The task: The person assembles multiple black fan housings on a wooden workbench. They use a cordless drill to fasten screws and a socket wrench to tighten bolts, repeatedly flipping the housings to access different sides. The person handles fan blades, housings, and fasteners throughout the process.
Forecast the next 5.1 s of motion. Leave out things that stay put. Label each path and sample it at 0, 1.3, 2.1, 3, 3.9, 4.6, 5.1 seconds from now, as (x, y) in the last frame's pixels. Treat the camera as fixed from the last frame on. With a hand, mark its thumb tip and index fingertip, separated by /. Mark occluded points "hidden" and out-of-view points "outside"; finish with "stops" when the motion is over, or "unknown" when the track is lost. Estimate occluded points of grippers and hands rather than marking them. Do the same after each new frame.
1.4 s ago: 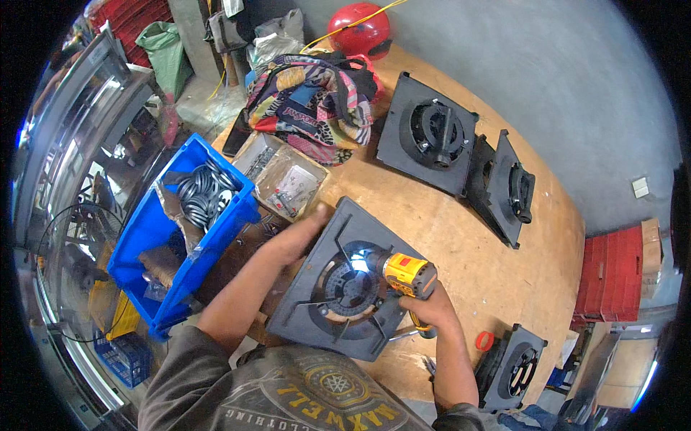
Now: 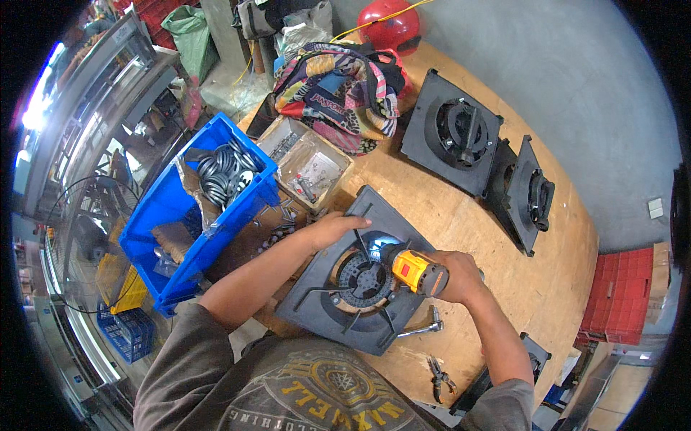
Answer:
black square housing with round burner: (356, 275) (369, 289) (385, 282) (394, 292) (427, 338) stops
yellow cordless drill: (417, 272) (469, 332) stops
two-compartment box of screws: (303, 164) (303, 164) (303, 164) (324, 180) (357, 321) (309, 309) (361, 190)
left hand: (371, 223)/(365, 230) (332, 249)/(317, 230) (358, 348)/(363, 334) (321, 207)/(316, 203) (295, 342)/(287, 300) (252, 264)/(260, 245) (341, 142)/(352, 134)
right hand: (422, 285)/(419, 261) (438, 312)/(450, 295) (429, 249)/(430, 211) (416, 262)/(417, 234) (381, 335)/(395, 290) (374, 355)/(376, 339) (442, 330)/(445, 320)

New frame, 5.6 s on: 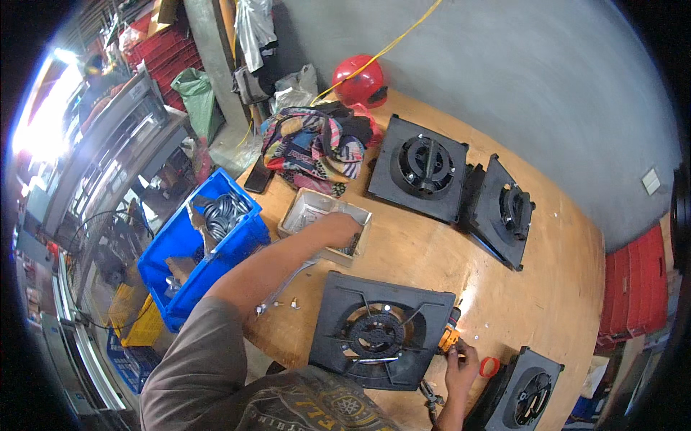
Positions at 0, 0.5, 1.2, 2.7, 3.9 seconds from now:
black square housing with round burner: (380, 330) (376, 336) (380, 334) (371, 337) (360, 332)
yellow cordless drill: (450, 337) (450, 337) (450, 337) (363, 380) (388, 389)
left hand: (346, 238)/(350, 233) (360, 258)/(357, 255) (360, 250)/(355, 248) (340, 340)/(348, 339) (356, 295)/(364, 293)
right hand: (453, 354)/(458, 345) (435, 334)/(450, 320) (435, 332)/(448, 319) (358, 400)/(369, 385) (370, 402)/(382, 392)

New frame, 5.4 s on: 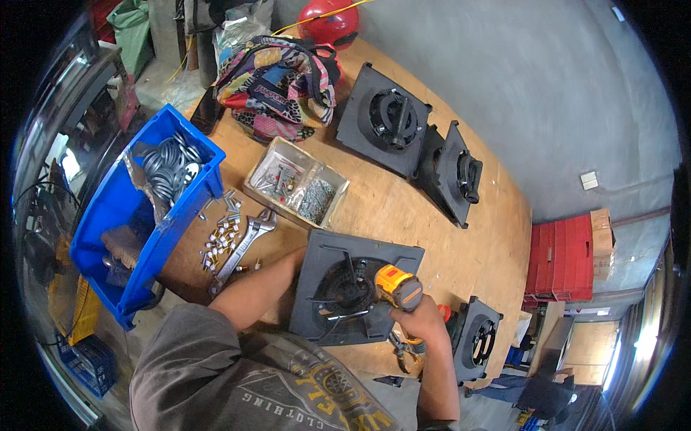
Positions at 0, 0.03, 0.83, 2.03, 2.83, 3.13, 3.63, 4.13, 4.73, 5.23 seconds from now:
black square housing with round burner: (352, 288) (352, 287) (353, 283) (350, 282) (356, 283) (347, 277) (343, 269) (393, 278) (393, 298) (346, 273)
yellow cordless drill: (398, 288) (399, 286) (398, 284) (397, 271) (450, 305) (446, 311) (476, 349) stops
chrome socket wrench: (349, 316) (349, 316) (349, 316) (349, 316) (349, 316) (349, 316) (349, 316) (349, 316) (408, 329) (487, 323)
left hand: (344, 253)/(354, 262) (344, 253)/(354, 262) (342, 245)/(354, 260) (350, 231)/(371, 251) (302, 251)/(302, 243) (349, 347)/(369, 324) (340, 329)/(367, 306) (401, 331)/(430, 297) (399, 328)/(413, 260) (381, 251)/(390, 230)
right hand: (392, 311)/(398, 300) (392, 310)/(398, 299) (392, 308)/(401, 298) (417, 280)/(409, 268) (427, 316)/(440, 298) (416, 314)/(431, 297) (404, 325)/(409, 316) (348, 321)/(354, 304) (389, 324)/(392, 320) (466, 306)/(453, 303)

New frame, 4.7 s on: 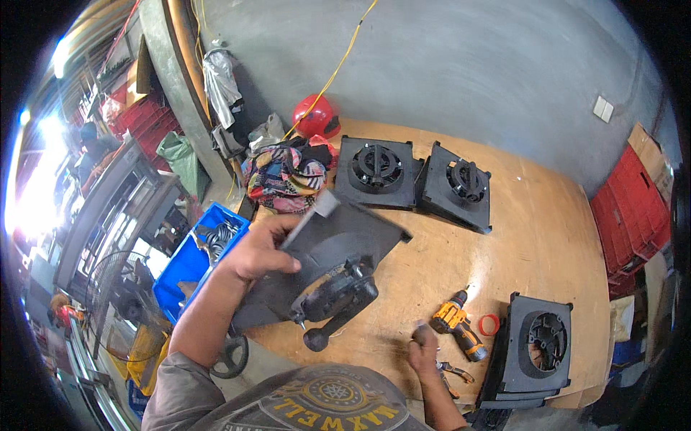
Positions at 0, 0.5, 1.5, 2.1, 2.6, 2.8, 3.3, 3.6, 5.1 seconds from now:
black square housing with round burner: (322, 269) (346, 292) (362, 296) (357, 293) (355, 293) (353, 295) (352, 295) (351, 291) (353, 290)
chrome socket wrench: (419, 337) (437, 284) (404, 267) (433, 254) (427, 251) (429, 251) (427, 248) (427, 260) (370, 305)
left hand: (293, 270)/(317, 233) (354, 260)/(370, 246) (401, 248)/(385, 240) (392, 238)/(380, 233) (388, 239)/(379, 234) (384, 236)/(374, 231) (380, 234)/(371, 227) (381, 235)/(372, 226) (332, 290)/(339, 291)
right hand: (411, 342)/(411, 336) (424, 279)/(424, 285) (393, 275)/(396, 272) (449, 225)/(441, 239) (435, 231)/(429, 245) (448, 226)/(439, 239) (448, 225)/(436, 237) (443, 234)/(435, 242) (375, 294)/(370, 306)

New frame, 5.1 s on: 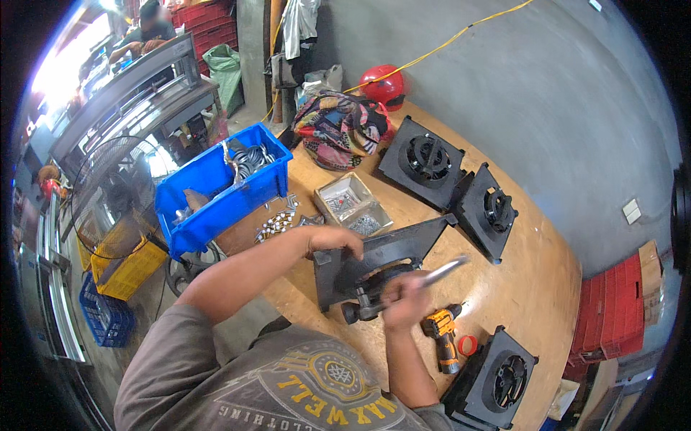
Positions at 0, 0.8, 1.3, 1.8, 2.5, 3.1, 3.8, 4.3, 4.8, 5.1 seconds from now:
black square housing with round burner: (376, 264) (377, 265) (374, 268) (379, 270) (375, 255) (377, 251) stops
chrome socket wrench: (412, 287) (390, 293) (319, 321) (349, 319) (452, 309) (443, 288) (436, 288) (442, 279) (435, 286) (439, 280)
left hand: (361, 257)/(364, 260) (360, 262)/(367, 262) (363, 262)/(370, 263) (363, 273)/(382, 270) (369, 244)/(370, 226) (358, 234)/(360, 218) (359, 233)/(359, 218) (361, 235)/(360, 219) (361, 237)/(362, 221) (358, 232)/(359, 218)
right hand: (413, 278)/(397, 287) (377, 297)/(378, 294) (316, 323)/(325, 308) (333, 320)/(349, 307) (453, 284)/(438, 293) (426, 268)/(415, 276) (425, 268)/(414, 274) (417, 262)/(406, 268) (427, 270)/(412, 273) (428, 263)/(413, 267)

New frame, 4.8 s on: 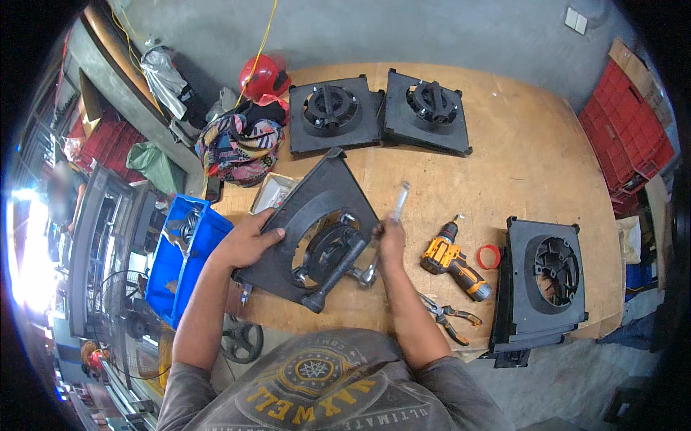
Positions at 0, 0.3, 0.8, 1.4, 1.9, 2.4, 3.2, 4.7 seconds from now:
black square housing with round burner: (313, 234) (312, 232) (311, 233) (312, 225) (323, 222) (315, 229) (394, 165) (517, 142)
chrome socket wrench: (388, 232) (382, 228) (380, 227) (386, 234) (390, 242) (401, 253) (398, 273) (398, 273)
left hand: (283, 234)/(282, 217) (279, 231)/(278, 216) (278, 231)/(280, 217) (276, 233)/(279, 223) (280, 242)/(283, 230) (282, 241)/(286, 230) (352, 220)/(352, 148) (315, 306)/(317, 289)
right hand: (390, 212)/(379, 224) (382, 207)/(373, 219) (377, 211)/(370, 218) (386, 213)/(380, 224) (390, 220)/(386, 230) (405, 235)/(400, 234) (415, 206)/(421, 195) (510, 284)/(542, 264)

